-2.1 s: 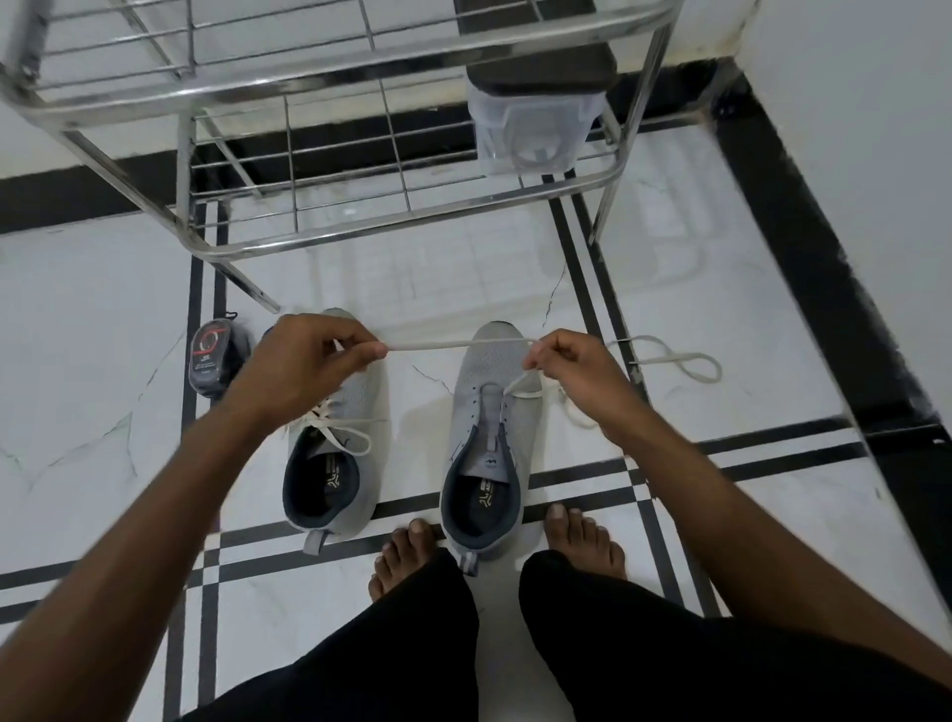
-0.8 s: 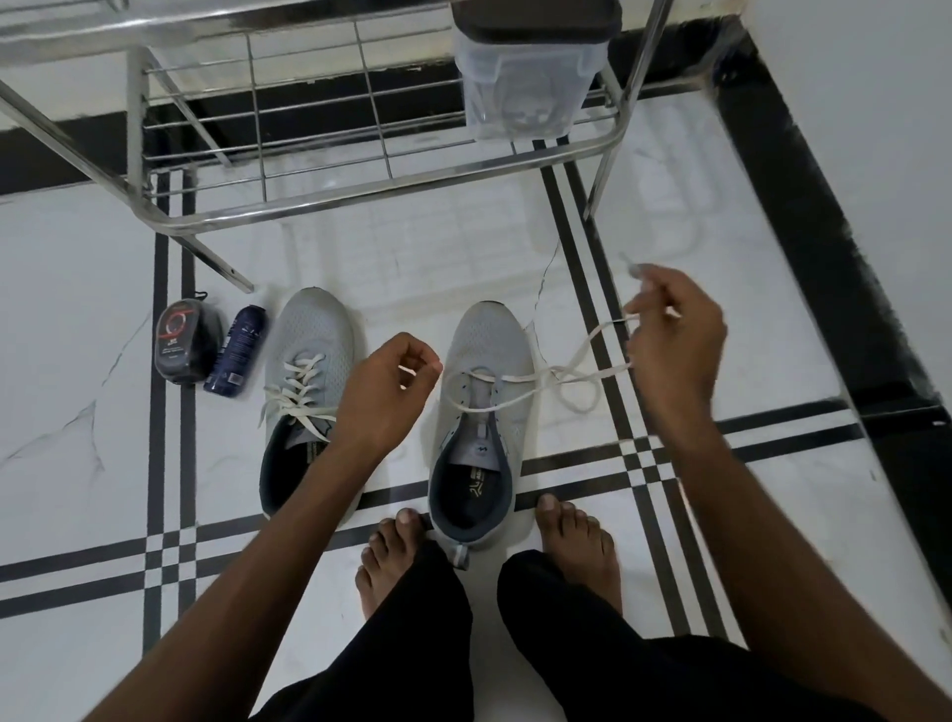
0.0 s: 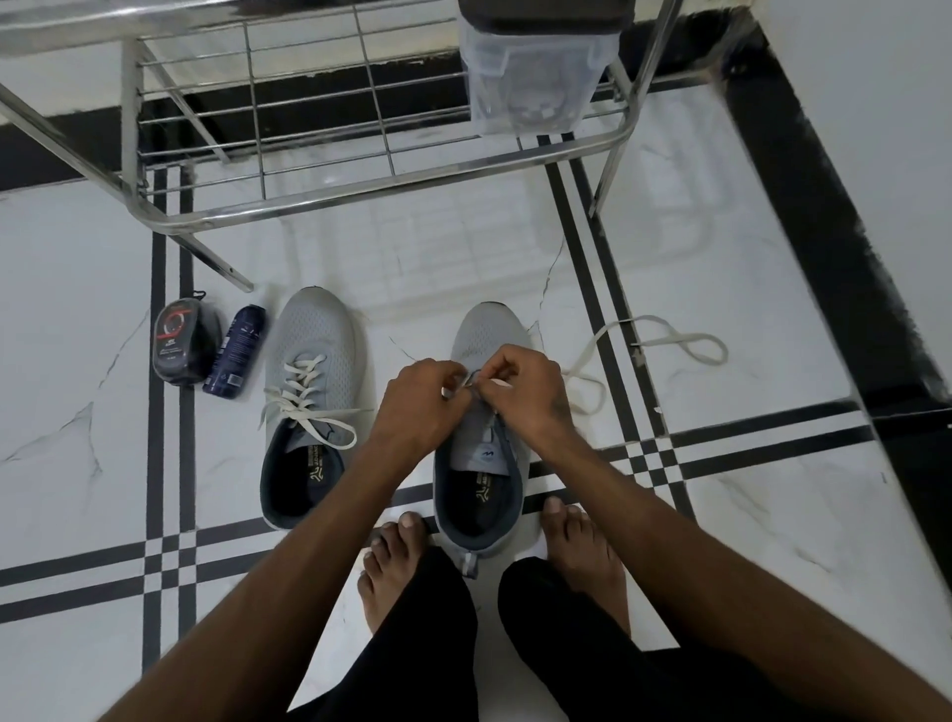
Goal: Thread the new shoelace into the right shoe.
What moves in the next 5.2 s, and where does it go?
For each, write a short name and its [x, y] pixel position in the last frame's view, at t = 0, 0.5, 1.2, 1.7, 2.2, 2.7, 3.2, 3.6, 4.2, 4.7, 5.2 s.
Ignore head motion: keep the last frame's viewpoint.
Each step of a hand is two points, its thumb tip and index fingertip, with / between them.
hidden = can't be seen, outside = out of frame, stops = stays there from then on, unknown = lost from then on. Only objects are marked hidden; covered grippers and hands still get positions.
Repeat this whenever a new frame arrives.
grey sneaker: [483, 427] [488, 431] [488, 434] [485, 436] [490, 439] [487, 442] [483, 440] [484, 438] [488, 453] stops
white shoelace: [574, 375] [570, 377] [570, 378] [569, 380] [570, 380] [580, 386] [574, 387] [573, 387] [563, 391] [485, 403] [477, 407]
left hand: [464, 388]/[464, 378] [462, 391]/[464, 364] [461, 393]/[464, 366] [463, 397]/[467, 361] [468, 383]/[471, 385] [475, 384]/[477, 382] [365, 320]/[382, 327] [426, 367]/[431, 328] [434, 403]/[432, 399] [380, 395]/[385, 356] [404, 410]/[407, 401]
right hand: [484, 386]/[482, 381] [487, 381]/[491, 381] [485, 394]/[484, 387] [487, 389]/[483, 395] [492, 392]/[491, 382] [498, 390]/[496, 377] [480, 409]/[495, 369] [475, 417]/[488, 369] [478, 458]/[487, 380] stops

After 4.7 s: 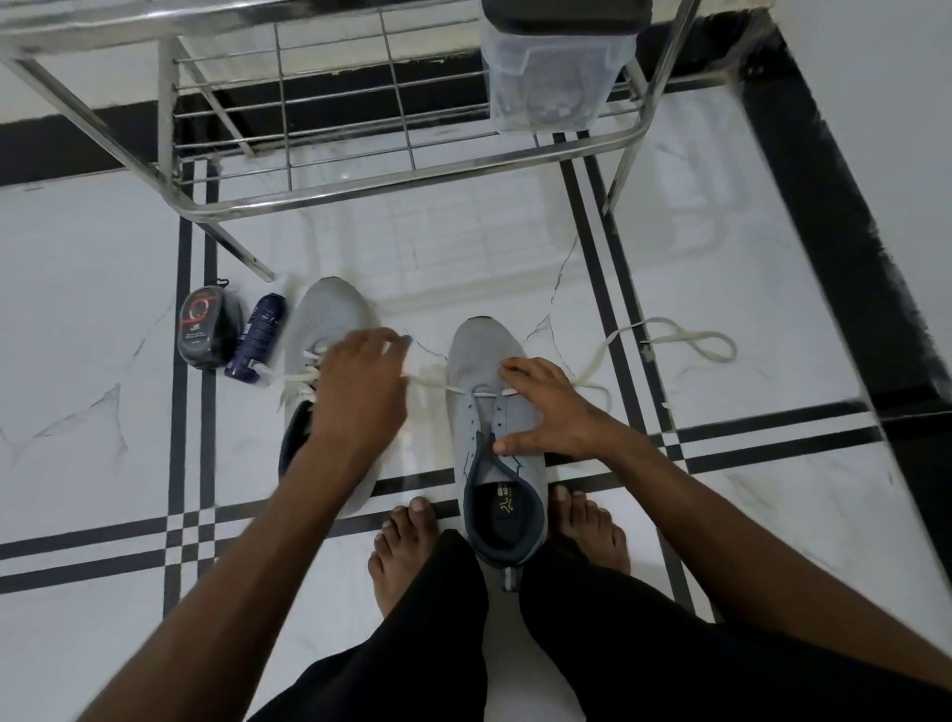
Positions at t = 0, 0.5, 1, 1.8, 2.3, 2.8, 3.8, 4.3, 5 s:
grey sneaker: [495, 439] [495, 441] [496, 442] [499, 442] [499, 442] [502, 445] [510, 475] [557, 685] [557, 685]
white shoelace: [497, 393] [489, 396] [485, 398] [496, 396] [494, 396] [497, 394] [493, 401] [500, 408] [499, 335]
left hand: [395, 382]/[400, 344] [418, 398]/[421, 388] [450, 397]/[456, 378] [453, 387]/[445, 389] [468, 381]/[466, 386] [473, 388]/[464, 388] [438, 353]/[429, 356] [437, 368]/[421, 374] [417, 199]/[405, 204]
right hand: [493, 449]/[502, 367] [490, 450]/[503, 364] [488, 454]/[502, 367] [543, 399]/[540, 385] [526, 415]/[528, 419] [506, 420]/[515, 342] [528, 413]/[539, 383] [551, 392]/[560, 404] [530, 159]/[527, 161]

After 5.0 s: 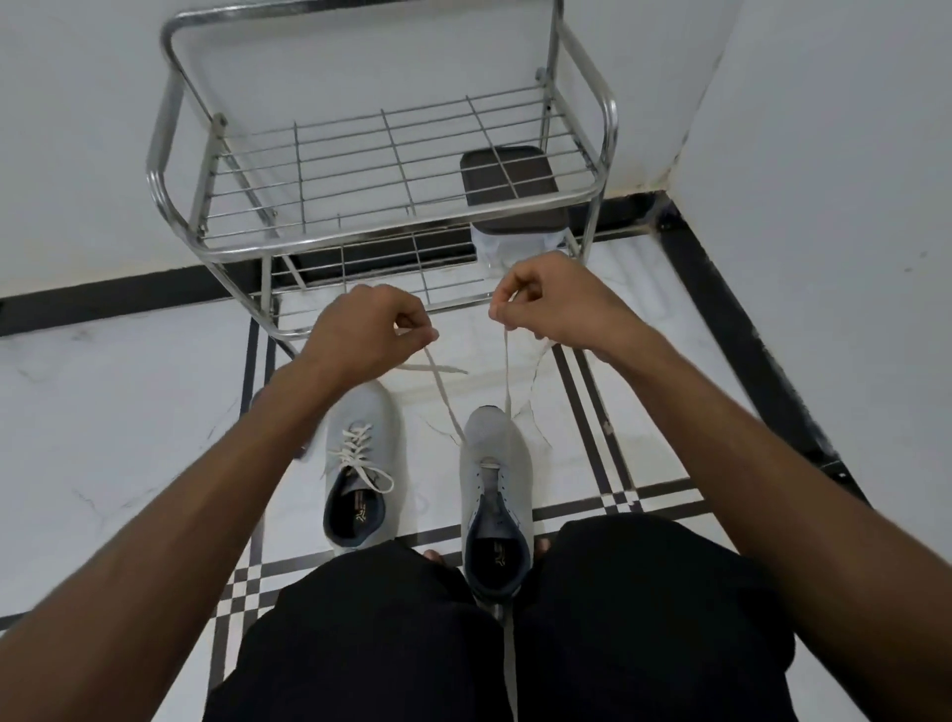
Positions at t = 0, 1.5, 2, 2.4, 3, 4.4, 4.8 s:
white shoelace: [483, 402] [483, 272] [506, 424] [484, 452] [479, 460] [478, 452] [499, 391]
left hand: [436, 328]/[429, 331] [457, 117]/[439, 134] [433, 294]/[441, 311] [465, 460]/[468, 444] [444, 451]/[441, 457] [441, 355]/[443, 350] [451, 204]/[444, 209]
right hand: [495, 310]/[493, 311] outside [522, 282]/[502, 304] [490, 459]/[487, 438] [482, 471]/[481, 436] [498, 358]/[485, 364] [499, 171]/[491, 168]

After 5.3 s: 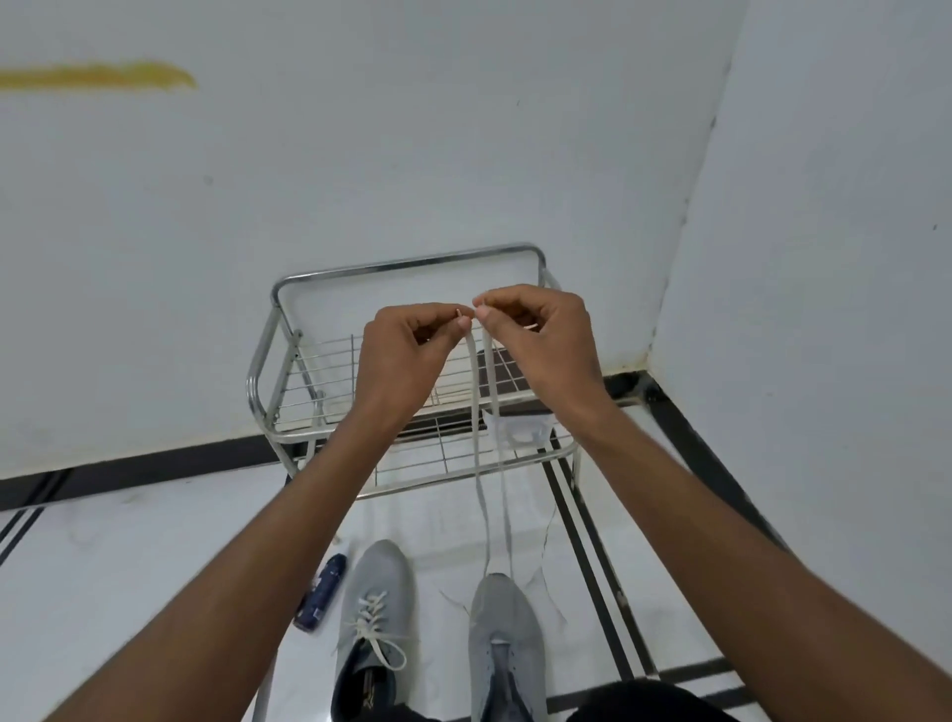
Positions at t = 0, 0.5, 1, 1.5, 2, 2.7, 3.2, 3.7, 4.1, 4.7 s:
white shoelace: [492, 454] [488, 445] [493, 451] [499, 511] [495, 590] [489, 599] [488, 598] [488, 602] [482, 611] [486, 614]
left hand: [470, 319]/[473, 311] [469, 301]/[468, 295] [478, 298]/[475, 291] [457, 370]/[456, 374] [458, 601]/[449, 591] [487, 653]/[487, 636] [488, 639]/[488, 641] [414, 593]/[423, 595] [377, 567]/[369, 554] [391, 612]/[396, 611]
right hand: [481, 310]/[476, 301] [476, 299]/[474, 294] [487, 297]/[487, 288] [495, 368]/[489, 366] [515, 606]/[509, 607] [499, 642]/[514, 631] [499, 643]/[495, 632] [501, 656]/[512, 654] [509, 654]/[516, 651] [509, 657]/[516, 649]

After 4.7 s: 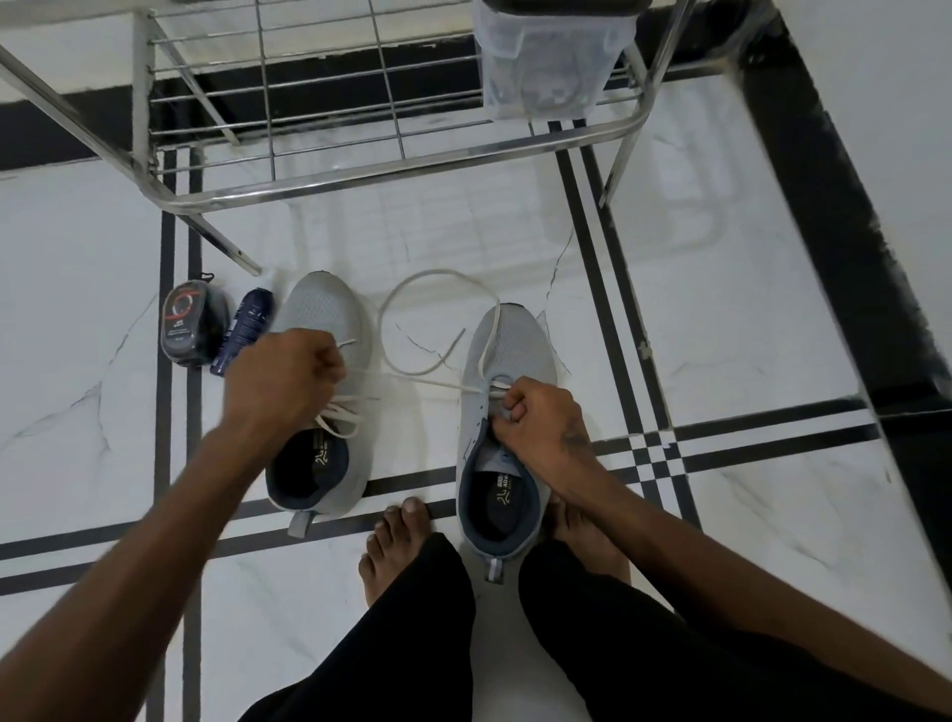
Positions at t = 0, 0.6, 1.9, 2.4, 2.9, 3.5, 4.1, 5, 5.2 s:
white shoelace: [469, 377] [470, 366] [454, 369] [416, 368] [423, 357] [466, 365] [470, 378] [433, 362] [432, 360]
left hand: [334, 373]/[338, 374] [424, 391]/[424, 350] [433, 363]/[460, 334] [404, 295]/[409, 274] [406, 287]/[411, 258] [431, 366]/[434, 304] [495, 396]/[498, 360] [502, 391]/[501, 393] [505, 389]/[503, 393]
right hand: [496, 419]/[506, 412] [496, 415]/[514, 404] [486, 424]/[518, 391] [437, 438]/[419, 393] [426, 387]/[420, 378] [526, 359]/[530, 355] [502, 382]/[516, 365] [536, 415]/[513, 398] [533, 400]/[514, 394]

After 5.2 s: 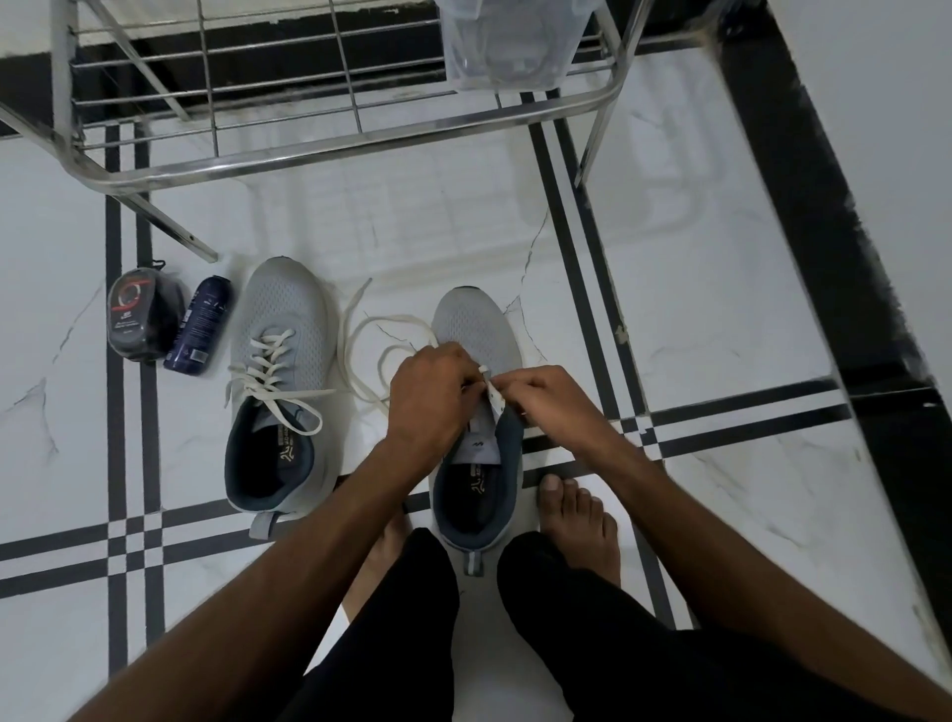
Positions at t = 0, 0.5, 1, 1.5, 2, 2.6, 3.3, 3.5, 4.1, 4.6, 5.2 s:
grey sneaker: [478, 418] [477, 416] [471, 421] [467, 421] [465, 417] [461, 379] stops
white shoelace: [402, 350] [447, 375] [451, 375] [457, 378] [468, 382] [493, 344] [458, 336] [454, 339] [451, 336] [442, 345] [445, 345]
left hand: [479, 378]/[477, 382] [473, 396]/[455, 361] [451, 398]/[445, 401] [439, 396]/[432, 402] [433, 393]/[428, 402] [478, 353]/[484, 344] [441, 333]/[442, 355] [434, 331]/[429, 353] [447, 330]/[429, 340] [423, 383]/[422, 356] [433, 374]/[448, 351]
right hand: [508, 388]/[489, 383] [511, 376]/[507, 385] [491, 392]/[486, 388] [494, 388]/[492, 393] [504, 382]/[493, 384] [502, 329]/[492, 352] [498, 329]/[484, 328] [479, 356]/[470, 307] [459, 332]/[453, 330] [452, 360]/[444, 358] [448, 357]/[442, 357]

